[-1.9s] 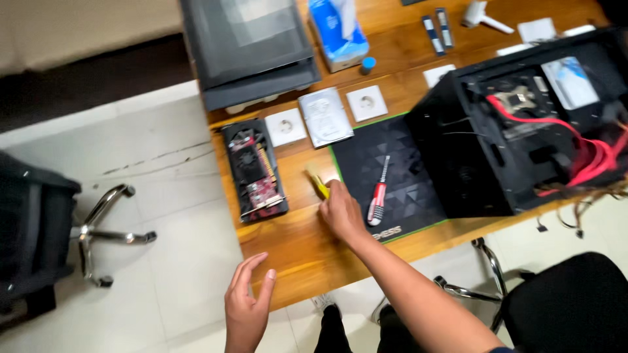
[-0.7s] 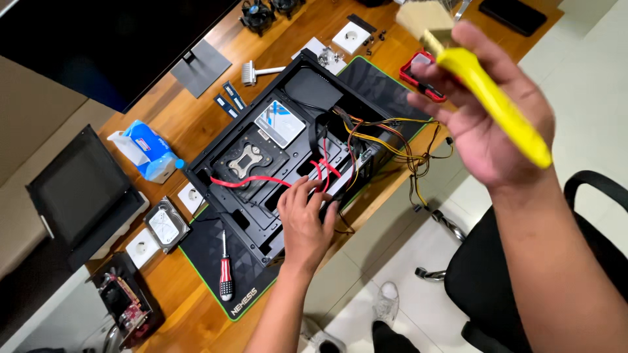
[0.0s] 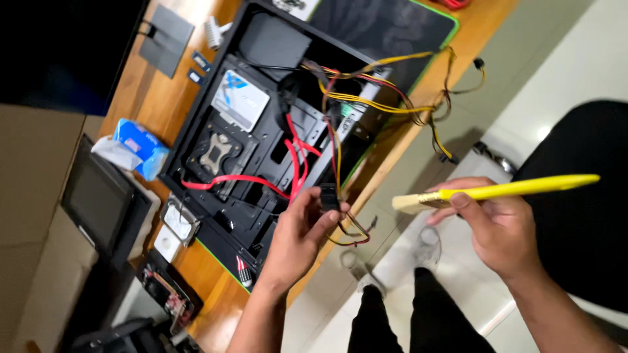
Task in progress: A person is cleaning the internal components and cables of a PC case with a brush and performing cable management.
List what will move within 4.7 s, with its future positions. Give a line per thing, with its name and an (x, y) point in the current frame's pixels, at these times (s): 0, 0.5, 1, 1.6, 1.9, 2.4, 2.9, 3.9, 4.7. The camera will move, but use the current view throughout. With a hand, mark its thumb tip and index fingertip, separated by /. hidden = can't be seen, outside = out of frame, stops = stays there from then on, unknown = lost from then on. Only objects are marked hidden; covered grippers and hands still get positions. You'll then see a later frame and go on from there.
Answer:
yellow-handled paintbrush: (491, 191) (490, 267) (448, 344) (414, 279) (419, 287) (337, 321) (357, 286) (387, 295) (407, 296)
red, yellow and black power cable with Molex plug: (336, 162) (331, 160) (326, 175) (327, 175) (331, 176) (324, 168) (325, 179) (322, 173) (325, 173)
left hand: (335, 210)/(329, 201) (337, 218)/(363, 191) (350, 233)/(352, 226) (346, 234)/(349, 227) (347, 236)/(350, 229) (320, 206)/(330, 199) (314, 212)/(327, 211) (323, 213)/(322, 224) (318, 218)/(315, 226)
right hand: (456, 195)/(440, 196) (423, 249)/(436, 244) (399, 297)/(406, 271) (398, 259)/(400, 244) (401, 261)/(403, 246) (331, 287)/(326, 270) (356, 258)/(355, 242) (367, 257)/(372, 251) (365, 282)/(363, 269)

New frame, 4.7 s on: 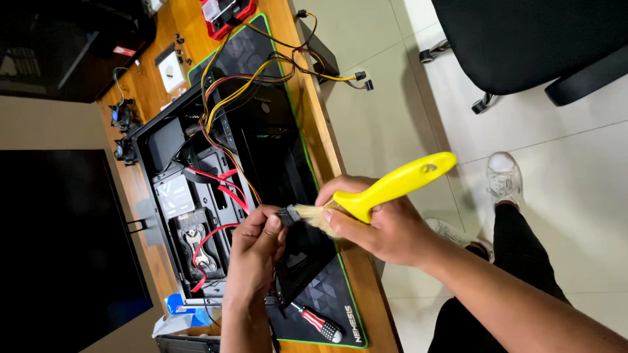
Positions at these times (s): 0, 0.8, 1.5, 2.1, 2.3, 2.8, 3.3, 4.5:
yellow-handled paintbrush: (378, 192) (375, 196) (357, 245) (362, 232) (390, 186) (409, 140) (416, 72) (463, 86)
red, yellow and black power cable with Molex plug: (245, 179) (248, 182) (242, 179) (246, 177) (251, 181) (248, 177) (240, 192) (250, 204)
left hand: (278, 215)/(286, 224) (287, 218)/(292, 233) (268, 207)/(279, 213) (280, 213)/(286, 213) (278, 221)/(283, 223) (279, 233)/(284, 223) (327, 250)/(328, 230) (454, 69)/(460, 70)
right hand: (328, 217)/(322, 210) (326, 204)/(321, 201) (315, 215)/(307, 197) (323, 207)/(318, 195) (338, 183)/(334, 170) (377, 162)/(382, 150) (391, 96)/(380, 94) (492, 97)/(499, 114)

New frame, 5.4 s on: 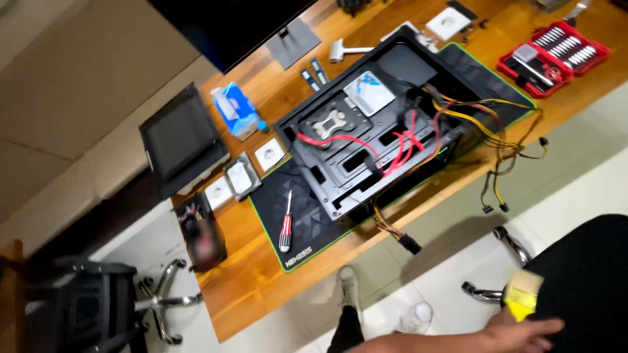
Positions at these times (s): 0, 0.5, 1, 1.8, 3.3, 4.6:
yellow-handled paintbrush: (521, 304) (412, 291) (291, 237) (266, 244) (269, 239) (269, 239)
red, yellow and black power cable with Molex plug: (410, 175) (410, 175) (410, 175) (410, 175) (437, 162) (427, 162)
thin black wire with connector: hidden hidden (316, 162) (316, 162) (412, 208) (408, 215)
left hand: (562, 324)/(537, 320) (411, 290)/(420, 297) (294, 239)/(296, 241) (268, 234)/(259, 245) (445, 211)/(441, 197) (436, 223)/(437, 208)

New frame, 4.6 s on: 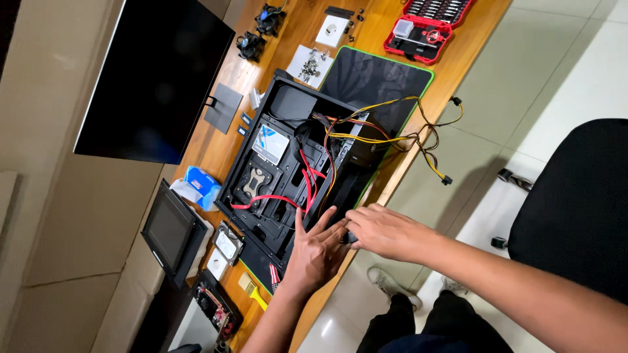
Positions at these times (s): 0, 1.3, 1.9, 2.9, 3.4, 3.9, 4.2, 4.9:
red, yellow and black power cable with Molex plug: (329, 191) (325, 197) (312, 217) (320, 200) (313, 209) (316, 206) (315, 208) (322, 205)
thin black wire with connector: (343, 238) (341, 256) (326, 265) (331, 253) (326, 258) (327, 260) (317, 246) (281, 211)
left hand: (352, 247)/(350, 231) (340, 273)/(334, 262) (322, 290)/(320, 269) (330, 274)/(323, 261) (321, 281)/(316, 265) (323, 277)/(321, 261) (307, 265)/(307, 251) (272, 232)/(282, 221)
right hand: (352, 248)/(355, 231) (339, 276)/(352, 253) (321, 285)/(341, 266) (326, 270)/(346, 263) (323, 276)/(337, 267) (322, 278)/(335, 272) (340, 273)/(352, 268) (358, 228)/(355, 231)

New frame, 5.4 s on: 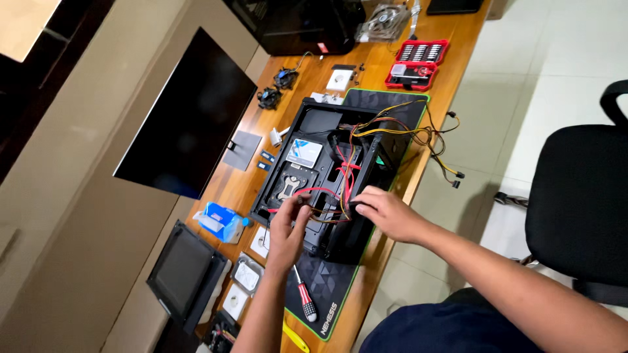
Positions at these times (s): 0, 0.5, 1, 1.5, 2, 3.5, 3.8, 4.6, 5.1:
red, yellow and black power cable with Molex plug: (345, 196) (362, 191) (368, 187) (376, 198) (381, 206) (399, 180) (399, 180) (403, 109) (452, 116)
thin black wire with connector: (303, 200) (342, 181) (307, 210) (270, 240) hidden hidden hidden hidden hidden
left hand: (309, 207)/(311, 194) (359, 182)/(345, 179) (358, 225)/(356, 225) (266, 247)/(269, 240) (326, 222)/(327, 221) (403, 227)/(399, 226) (413, 254)/(413, 250) (362, 139)/(362, 122) (400, 155)/(409, 119)
right hand: (356, 207)/(352, 206) (359, 216)/(355, 217) (373, 207)/(369, 210) (397, 201)/(396, 202) (410, 210)/(411, 209) (492, 170)/(488, 170) (464, 146)/(457, 151) (390, 70)/(379, 69) (484, 98)/(486, 106)

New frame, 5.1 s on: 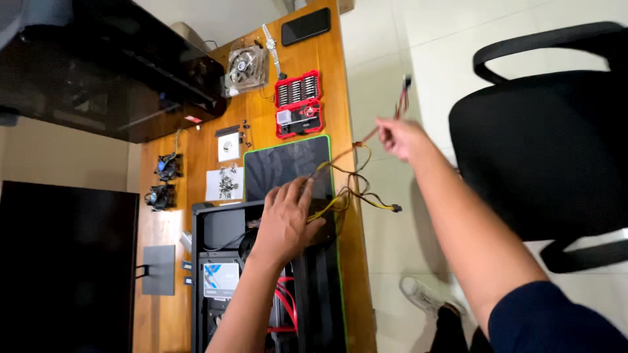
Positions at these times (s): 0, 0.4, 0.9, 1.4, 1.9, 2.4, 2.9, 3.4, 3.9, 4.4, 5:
red, yellow and black power cable with Molex plug: (353, 147) (349, 181) (345, 181) hidden hidden hidden hidden hidden hidden hidden hidden
bundle of yellow and black power cables: (345, 191) (345, 191) (345, 191) (330, 200) (336, 194) (325, 211) (332, 191) stops
yellow and black adapter cable: hidden hidden hidden hidden hidden (267, 223) (304, 175) (378, 174) (418, 172) (460, 160) (379, 152)
left hand: (322, 225)/(311, 182) (322, 225)/(311, 189) (348, 228)/(337, 208) (286, 263)/(288, 260) (281, 238)/(276, 233) (286, 226)/(279, 235) (263, 195)/(252, 200) (342, 205)/(333, 206) (394, 192)/(391, 191) (436, 184)/(428, 174) (376, 158)/(394, 187)
right hand: (374, 118)/(381, 126) (388, 152)/(395, 169) (330, 170)/(320, 144) (337, 196)/(332, 196) (334, 208)/(301, 194) (303, 191)/(319, 221) (320, 146)/(296, 183) (421, 186)/(429, 195) (461, 179)/(458, 183) (521, 166)/(508, 145) (500, 121)/(473, 105)

